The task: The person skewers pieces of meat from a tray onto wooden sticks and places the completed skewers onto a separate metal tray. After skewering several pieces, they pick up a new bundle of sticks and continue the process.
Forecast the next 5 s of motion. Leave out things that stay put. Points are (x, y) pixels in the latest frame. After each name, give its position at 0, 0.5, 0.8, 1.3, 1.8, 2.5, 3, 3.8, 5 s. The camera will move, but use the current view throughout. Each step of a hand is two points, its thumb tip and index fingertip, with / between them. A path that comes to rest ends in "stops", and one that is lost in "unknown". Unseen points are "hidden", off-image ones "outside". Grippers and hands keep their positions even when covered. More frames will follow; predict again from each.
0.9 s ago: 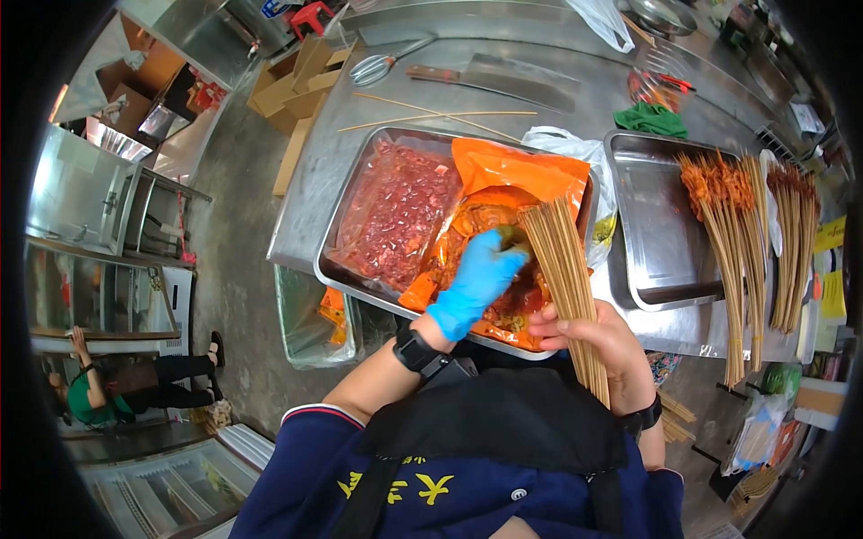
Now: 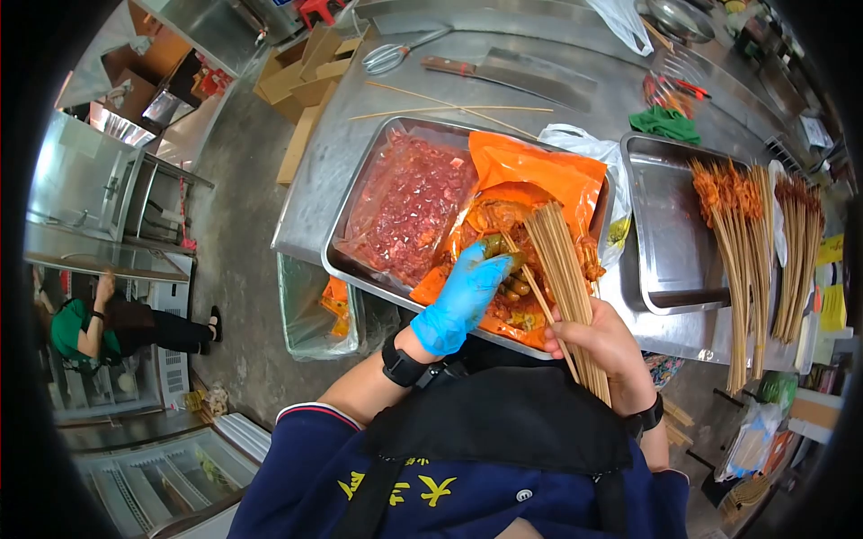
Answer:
single wooden skewer: (550, 321) (544, 301) (546, 305) (546, 305) (541, 305) (545, 305) (544, 307) (546, 309) (550, 310)
orange marinated meat piece: hidden (457, 249) (479, 223) (469, 221) (487, 220) (479, 231) (490, 230) (506, 238) (523, 247)
left hand: (512, 258)/(524, 246) (462, 254)/(462, 243) (485, 249)/(475, 239) (453, 215)/(460, 208) (468, 215)/(476, 201) (453, 220)/(462, 202) (467, 216)/(474, 201) (489, 224)/(494, 210) (501, 241)/(510, 219)

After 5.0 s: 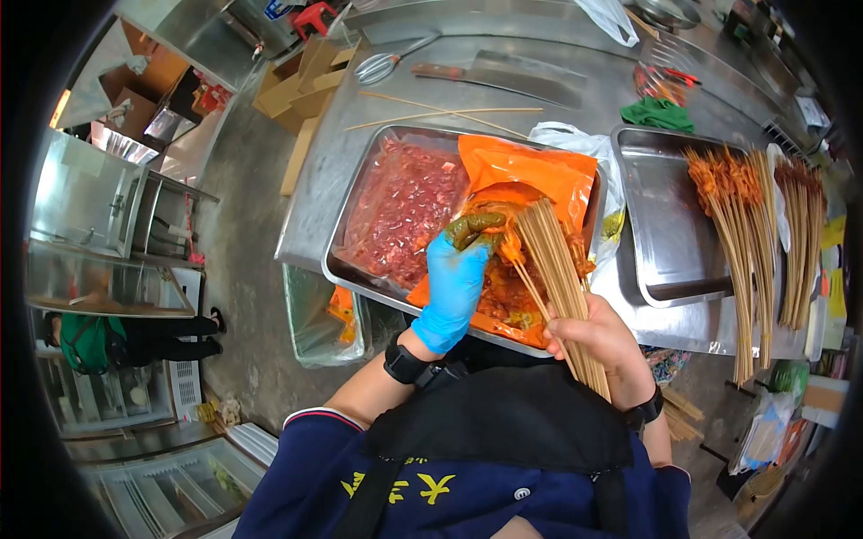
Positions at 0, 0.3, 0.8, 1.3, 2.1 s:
orange marinated meat piece: (511, 245) (531, 277) (534, 277) (538, 269) hidden
left hand: (489, 241)/(497, 219) (515, 268)/(526, 250) (511, 264)/(513, 237) (516, 251)/(511, 230) (514, 260)/(528, 255)
right hand: (553, 325)/(550, 312) (555, 323)/(554, 312) (563, 321)/(564, 312) (570, 318)/(554, 306) (554, 321)/(552, 306)

